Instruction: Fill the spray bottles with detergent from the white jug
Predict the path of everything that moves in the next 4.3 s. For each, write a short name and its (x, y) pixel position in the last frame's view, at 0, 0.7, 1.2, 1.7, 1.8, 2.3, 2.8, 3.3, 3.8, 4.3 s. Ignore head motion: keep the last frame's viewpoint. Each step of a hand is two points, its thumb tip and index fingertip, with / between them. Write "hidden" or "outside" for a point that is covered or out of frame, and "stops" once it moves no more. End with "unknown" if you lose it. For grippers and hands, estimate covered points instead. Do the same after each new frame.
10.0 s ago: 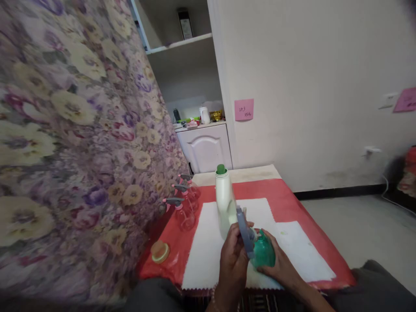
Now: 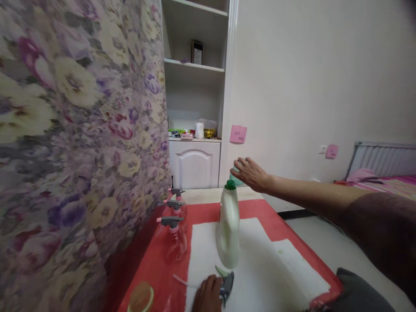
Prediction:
green translucent spray bottle: (239, 178) (272, 230) (271, 259) (271, 259) (270, 259) (271, 258) (273, 258) (273, 260) (271, 260) (284, 256)
grey and pale green trigger spray head: (226, 286) (224, 284) (222, 278) (253, 228) (260, 219) (268, 218) (269, 228) (269, 229) stops
left hand: (213, 303)/(222, 281) (207, 294)/(217, 279) (210, 290)/(215, 277) (266, 233)/(249, 226) (276, 225)/(252, 214) (276, 225)/(263, 214) (276, 236)/(268, 231) (277, 238)/(270, 234) (279, 239)/(272, 236) (276, 244)/(265, 234)
right hand: (246, 176)/(234, 172) (274, 240)/(269, 217) (274, 276)/(271, 244) (276, 278)/(271, 244) (276, 278)/(271, 244) (276, 277)/(271, 244) (276, 276)/(271, 243) (275, 278)/(270, 244) (275, 279)/(269, 244) (275, 246)/(272, 235)

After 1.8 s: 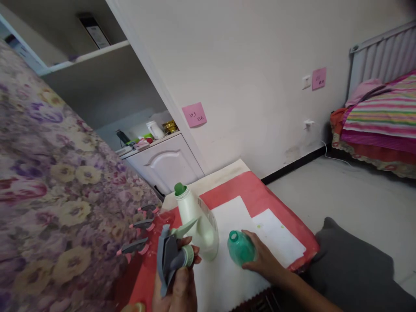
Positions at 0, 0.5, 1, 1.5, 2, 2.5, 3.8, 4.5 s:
grey and pale green trigger spray head: (169, 257) (207, 229) (226, 225) stops
left hand: (180, 264)/(171, 244) (212, 237)/(206, 222) (231, 235)/(228, 227) (234, 235)/(230, 230) (235, 236)/(232, 232) (235, 240)/(228, 230) (220, 238)/(219, 231) (229, 228)/(229, 234)
right hand: (245, 268)/(242, 232) (246, 266)/(241, 232) (245, 266)/(241, 232) (244, 268)/(240, 232) (246, 268)/(240, 232) (233, 244)/(230, 232) (236, 243)/(229, 234) (232, 244)/(233, 232)

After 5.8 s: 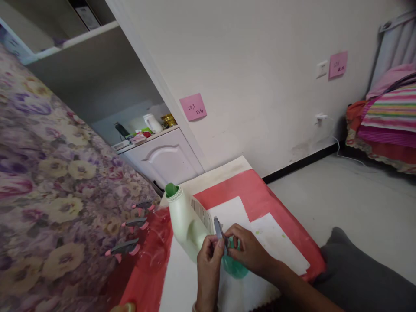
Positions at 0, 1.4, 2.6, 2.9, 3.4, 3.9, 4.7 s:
green translucent spray bottle: (235, 262) (238, 262) (238, 269) (232, 283) (155, 298) (148, 294) (148, 293)
grey and pale green trigger spray head: (220, 235) (222, 240) (221, 252) (209, 268) (116, 293) (117, 285) (113, 288)
left hand: (223, 239)/(224, 243) (221, 253)/(226, 248) (246, 293)/(227, 253) (240, 309)/(219, 265) (156, 305)/(140, 293) (149, 298)/(131, 293) (148, 304)/(123, 303)
right hand: (231, 252)/(225, 244) (247, 269)/(238, 244) (250, 264)/(236, 253) (249, 271)/(237, 258) (246, 274)/(239, 265) stops

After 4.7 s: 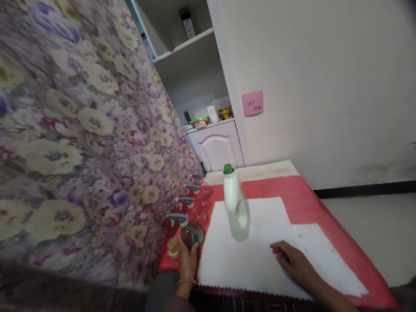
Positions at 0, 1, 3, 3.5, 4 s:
left hand: (194, 241)/(179, 232) (216, 266)/(216, 253) unknown
right hand: (279, 257)/(272, 249) (278, 254)/(273, 247) (277, 247)/(272, 242) stops

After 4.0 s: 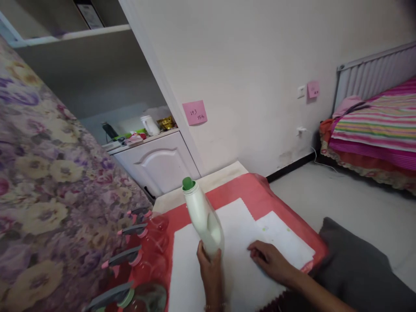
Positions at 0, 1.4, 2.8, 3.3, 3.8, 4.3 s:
right hand: (255, 256)/(249, 252) (249, 286)/(240, 273) outside/(233, 309) stops

